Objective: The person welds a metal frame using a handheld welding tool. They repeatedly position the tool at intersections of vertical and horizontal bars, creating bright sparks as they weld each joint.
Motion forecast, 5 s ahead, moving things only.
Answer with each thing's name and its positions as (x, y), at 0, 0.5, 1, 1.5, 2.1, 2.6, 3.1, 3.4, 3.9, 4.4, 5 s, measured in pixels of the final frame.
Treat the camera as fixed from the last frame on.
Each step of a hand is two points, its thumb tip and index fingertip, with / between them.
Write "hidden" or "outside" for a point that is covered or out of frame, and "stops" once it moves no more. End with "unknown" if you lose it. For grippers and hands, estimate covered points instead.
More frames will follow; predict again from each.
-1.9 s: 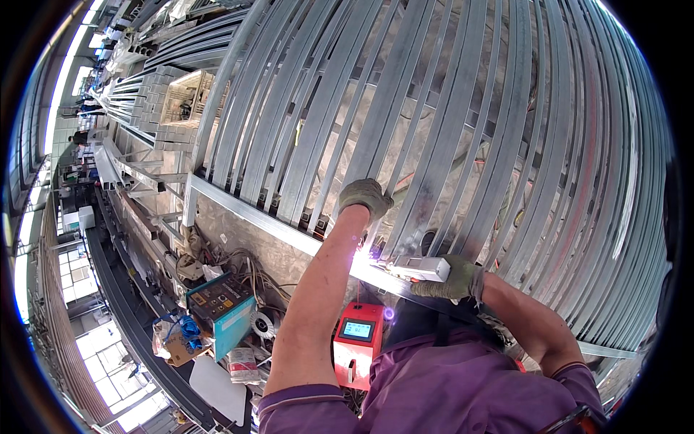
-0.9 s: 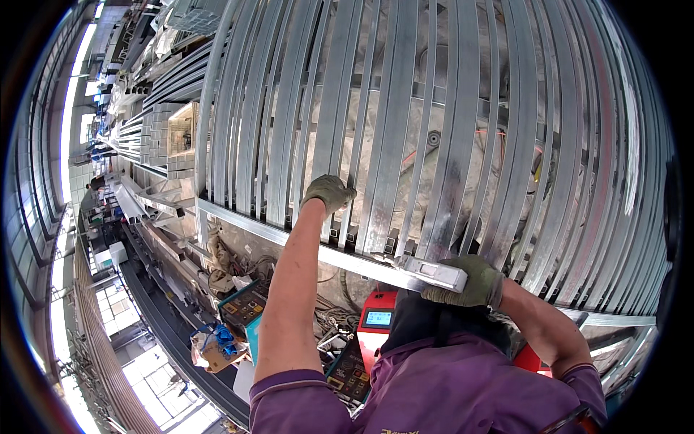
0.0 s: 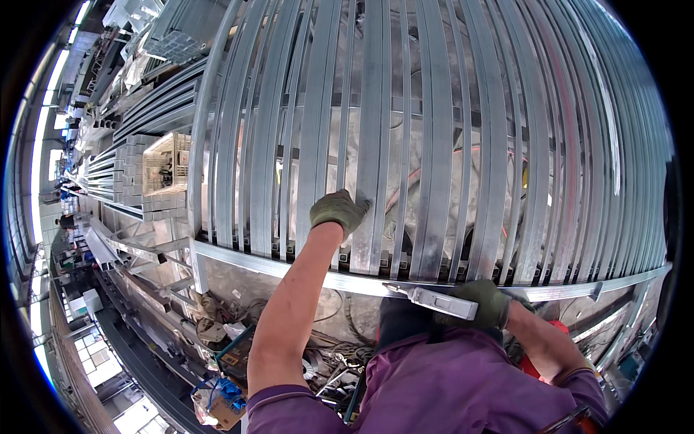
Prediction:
silver handheld laser welding gun: (442, 303) (429, 313) (431, 307) (433, 303) (444, 272) (443, 294) (445, 288) stops
left hand: (369, 202)/(345, 206) (378, 213)/(353, 209) (395, 214)/(348, 197) (398, 214)/(363, 209) (394, 212)/(351, 198) stops
right hand: (443, 324)/(450, 305) (435, 334)/(437, 313) (442, 327)/(439, 306) (447, 323)/(435, 294) (448, 294)/(448, 272) (441, 315)/(445, 296) (444, 310)/(451, 295) stops

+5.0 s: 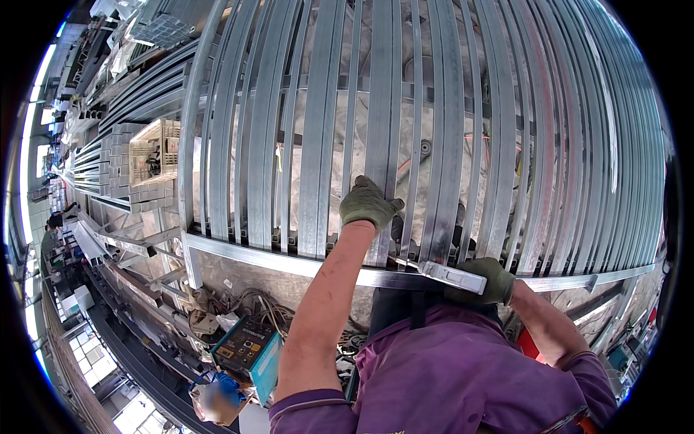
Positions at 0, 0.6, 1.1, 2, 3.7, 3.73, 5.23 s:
silver handheld laser welding gun: (452, 276) (453, 275) (454, 273) (458, 267) (412, 250) stops
right hand: (451, 299)/(456, 283) (451, 298)/(457, 282) (453, 296)/(455, 279) (460, 293)/(460, 275) (415, 278)/(407, 261) (415, 278)/(408, 261) (421, 279)/(416, 262)

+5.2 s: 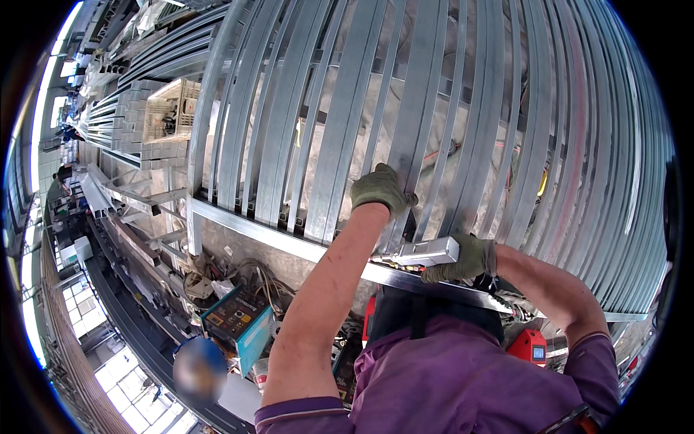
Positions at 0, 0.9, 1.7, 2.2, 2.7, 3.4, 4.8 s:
silver handheld laser welding gun: (427, 253) (432, 254) (436, 254) (439, 255) (443, 256) (449, 257) (424, 255)
right hand: (426, 283)/(423, 264) (430, 284)/(425, 264) (435, 284)/(429, 263) (439, 285)/(434, 264) (440, 284)/(438, 266) (447, 286)/(441, 266) (421, 283)/(419, 263)

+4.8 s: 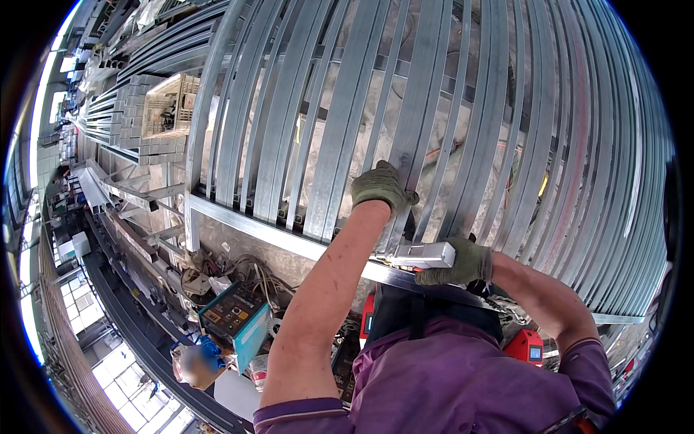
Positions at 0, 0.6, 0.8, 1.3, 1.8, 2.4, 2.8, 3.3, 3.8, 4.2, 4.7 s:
silver handheld laser welding gun: (424, 255) (424, 256) (423, 256) (425, 255) (428, 256) (432, 258) (435, 258) (438, 259) (442, 260) (445, 262) (449, 263)
right hand: (421, 283)/(419, 263) (422, 284)/(424, 265) (422, 284)/(425, 268) (424, 286)/(426, 265) (426, 287)/(429, 265) (430, 286)/(431, 267) (433, 287)/(434, 268) (436, 288)/(438, 269) (439, 290)/(442, 269) (443, 290)/(444, 271) (446, 291)/(447, 273)

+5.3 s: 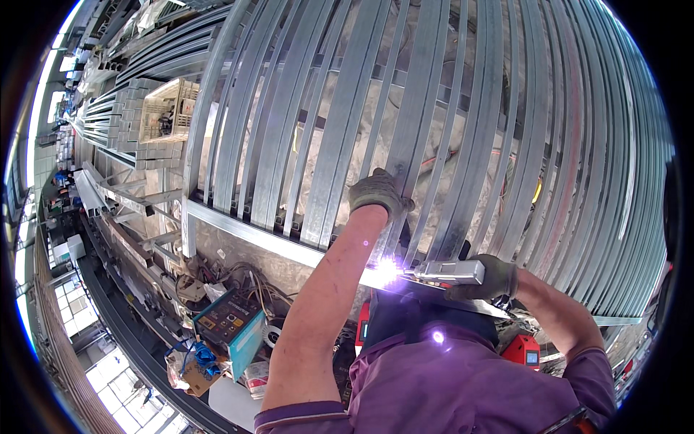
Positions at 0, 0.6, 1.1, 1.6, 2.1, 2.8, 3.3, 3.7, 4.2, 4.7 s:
silver handheld laser welding gun: (451, 271) (449, 278) (449, 283) (426, 267) (422, 270) (422, 271) (422, 271) (424, 272) (426, 272) (430, 273)
right hand: (451, 299)/(454, 285) (448, 304)/(451, 283) (449, 309)/(453, 289) (422, 297)/(426, 276) (420, 299)/(426, 277) (419, 300)/(426, 278) (420, 300)/(426, 277) (423, 299)/(427, 276) (427, 301)/(432, 278) (427, 299)/(434, 281)

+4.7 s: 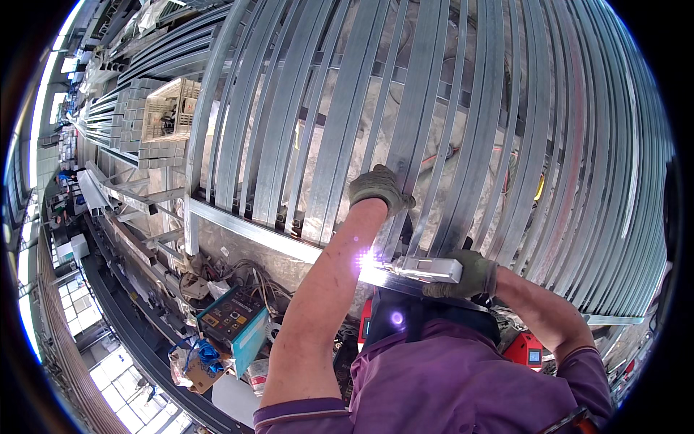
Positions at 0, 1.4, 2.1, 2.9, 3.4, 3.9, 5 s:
silver handheld laser welding gun: (430, 269) (440, 272) (444, 272) (449, 273) (452, 274) (462, 285) (432, 262)
left hand: (411, 204)/(379, 182) (410, 205)/(378, 181) (410, 205)/(377, 181) (412, 204)/(378, 185) (411, 205)/(378, 182) (414, 202)/(377, 179) (286, 199)/(263, 199)
right hand: (428, 296)/(434, 277) (438, 298)/(436, 268) (442, 299)/(444, 278) (448, 300)/(452, 281) (450, 301)/(455, 282) (461, 312)/(462, 291) (429, 292)/(431, 272)

